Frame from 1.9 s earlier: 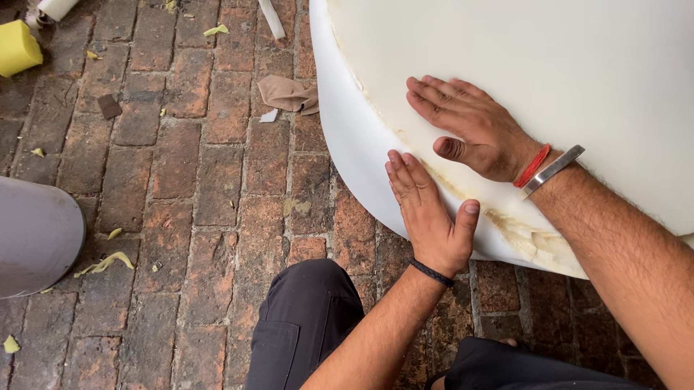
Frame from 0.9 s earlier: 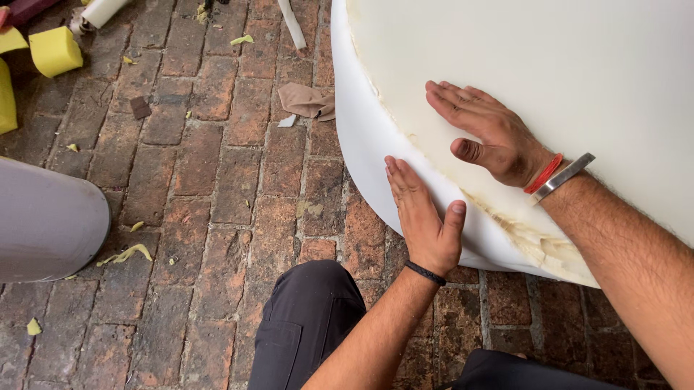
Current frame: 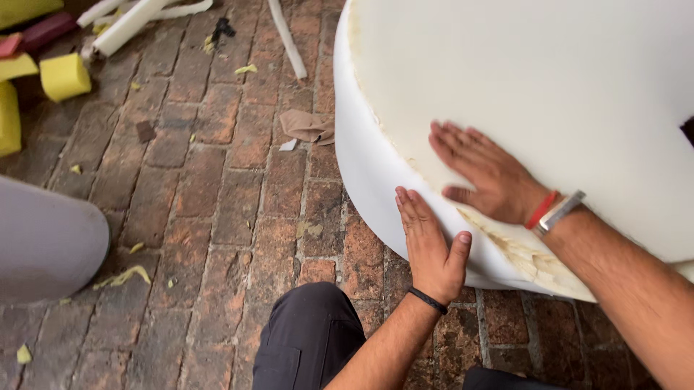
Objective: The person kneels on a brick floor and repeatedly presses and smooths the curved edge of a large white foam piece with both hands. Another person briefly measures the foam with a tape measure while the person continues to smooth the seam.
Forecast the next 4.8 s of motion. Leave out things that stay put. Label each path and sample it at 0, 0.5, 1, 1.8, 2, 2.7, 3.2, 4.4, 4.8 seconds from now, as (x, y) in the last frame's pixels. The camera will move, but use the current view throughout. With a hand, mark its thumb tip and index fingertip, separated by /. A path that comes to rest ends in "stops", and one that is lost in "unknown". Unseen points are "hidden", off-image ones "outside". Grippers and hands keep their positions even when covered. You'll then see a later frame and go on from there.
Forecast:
large white foam-covered furniture piece: (520, 128) (514, 131) (512, 131) (505, 114) (507, 120) (528, 134) (509, 150) (443, 89) (425, 94)
left hand: (467, 230)/(409, 190) (478, 226)/(422, 180) (470, 229)/(412, 183) (437, 187)/(388, 157) (434, 190)/(388, 159) (446, 235)/(388, 192) (448, 242)/(393, 192) (313, 159)/(294, 131) (326, 155)/(298, 129)
right hand: (446, 194)/(433, 134) (444, 260)/(431, 176) (458, 235)/(436, 163) (442, 209)/(440, 141) (442, 210)/(438, 143) (645, 133)/(689, 121) (656, 127)/(678, 153) (325, 174)/(326, 107) (328, 180)/(318, 112)

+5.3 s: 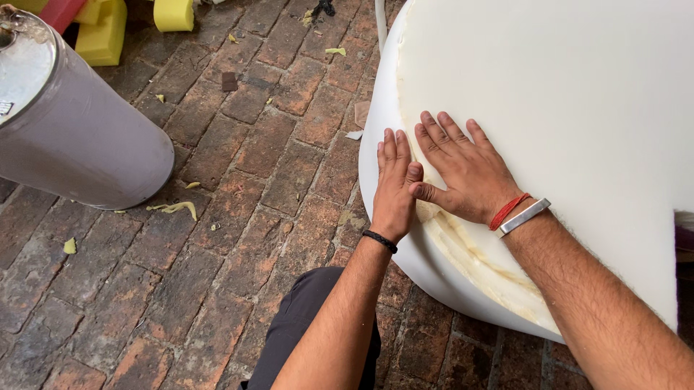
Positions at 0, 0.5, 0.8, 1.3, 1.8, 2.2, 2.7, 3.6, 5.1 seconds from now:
large white foam-covered furniture piece: (540, 146) (538, 148) (541, 152) (538, 156) (536, 158) (535, 160) (536, 170) (531, 174) (541, 162)
left hand: (421, 172)/(400, 131) (427, 164)/(408, 132) (419, 193)/(392, 157) (440, 199)/(393, 158) (454, 199)/(403, 155) (447, 192)/(406, 151) (449, 237)/(400, 183) (463, 238)/(411, 188) (462, 230)/(412, 177)
right hand: (410, 195)/(418, 126) (413, 194)/(417, 130) (420, 196)/(424, 128) (417, 217)/(426, 145) (418, 222)/(423, 149) (424, 211)/(424, 145) (441, 249)/(435, 169) (442, 256)/(433, 174) (441, 250)/(433, 169)

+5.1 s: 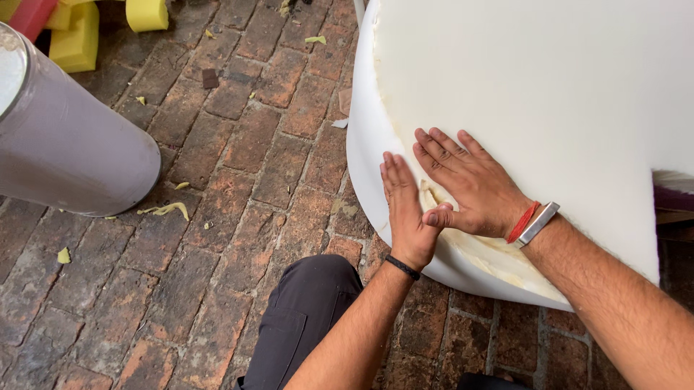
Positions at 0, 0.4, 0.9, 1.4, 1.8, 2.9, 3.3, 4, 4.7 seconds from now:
large white foam-covered furniture piece: (520, 128) (528, 128) (522, 135) (524, 141) (519, 142) (517, 157) stops
left hand: (449, 203)/(397, 156) (444, 222)/(394, 173) (455, 224)/(397, 177) (473, 214)/(404, 173) (463, 207)/(412, 169) (476, 250)/(416, 202) (486, 245)/(420, 201) (486, 232)/(428, 191) (424, 223)/(397, 187)
right hand: (428, 223)/(417, 145) (440, 234)/(429, 157) (438, 243)/(431, 163) (442, 248)/(429, 165) (435, 250)/(426, 169) (466, 261)/(458, 182) (458, 277)/(450, 190) (453, 273)/(441, 192) (467, 258)/(450, 185)

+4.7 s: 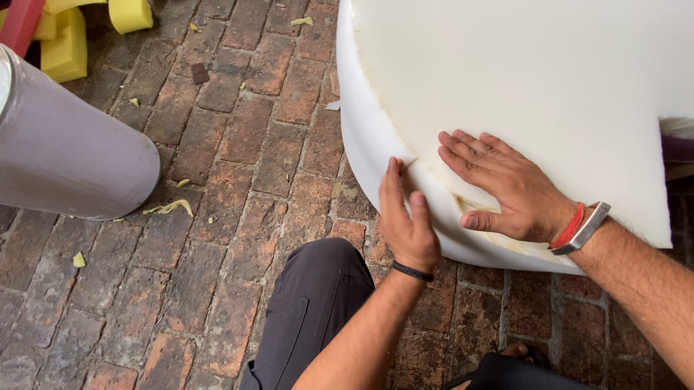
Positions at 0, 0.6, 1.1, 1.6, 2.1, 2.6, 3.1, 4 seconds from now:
large white foam-covered furniture piece: (510, 110) (512, 95) (516, 99) (518, 103) (508, 109) (515, 103) (532, 86) (515, 74)
left hand: (418, 192)/(389, 159) (348, 108)/(328, 98) (366, 115)/(345, 94) (402, 149)/(359, 128) (405, 155)/(365, 136) (392, 148)/(356, 134) (362, 156)/(343, 140) (507, 265)/(442, 228)
right hand: (464, 224)/(442, 150) (458, 230)/(441, 150) (456, 227)/(431, 154) (496, 165)/(491, 104) (493, 179)/(493, 114) (483, 172)/(486, 111) (460, 154)/(460, 93) (442, 149)/(424, 95)

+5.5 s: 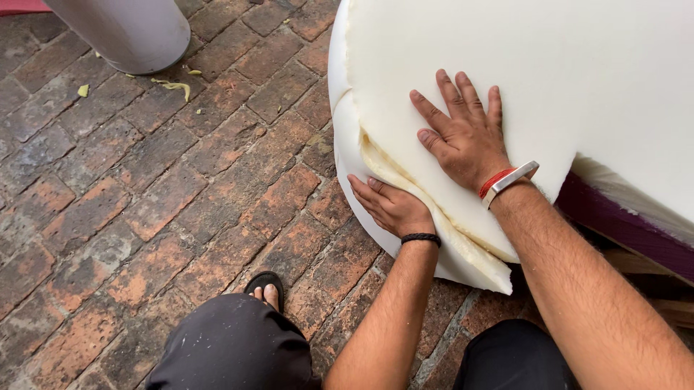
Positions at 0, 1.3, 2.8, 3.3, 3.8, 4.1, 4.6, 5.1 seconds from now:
large white foam-covered furniture piece: (488, 114) (481, 108) (485, 141) (477, 133) (477, 133) (470, 135) (474, 136) (464, 138)
left hand: (369, 180)/(350, 176) (421, 176)/(355, 145) (425, 228)/(392, 211) (404, 221)/(374, 197) (464, 255)/(439, 261) (461, 258)/(441, 258) (469, 262)/(443, 272) (466, 256)/(448, 266)
right hand: (419, 131)/(412, 96) (421, 128)/(416, 96) (464, 200)/(452, 159) (458, 181)/(443, 149) (450, 205)/(440, 153) (459, 214)/(443, 163) (467, 210)/(453, 160) (458, 210)/(450, 170)

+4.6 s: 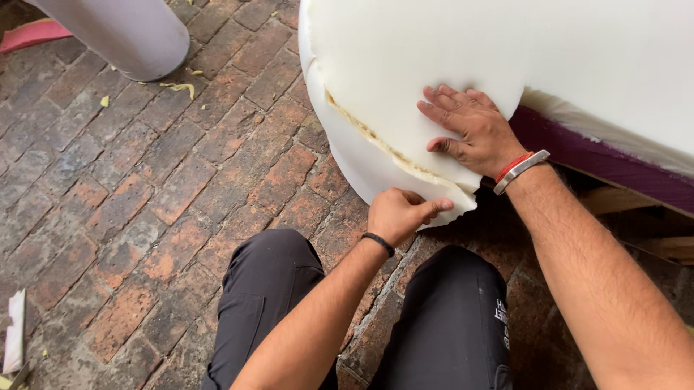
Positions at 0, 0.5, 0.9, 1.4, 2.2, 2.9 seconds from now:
large white foam-covered furniture piece: (434, 81) (429, 87) (429, 79) (418, 96) (429, 146) (419, 103)
left hand: (445, 204)/(426, 219) (445, 201)/(432, 214) (439, 198)/(431, 214) (426, 151)/(428, 125) (419, 139)/(432, 113) (420, 138)/(431, 111)
right hand: (430, 150)/(418, 108) (427, 154)/(417, 118) (432, 144)/(422, 115) (438, 125)/(429, 107) outside outside

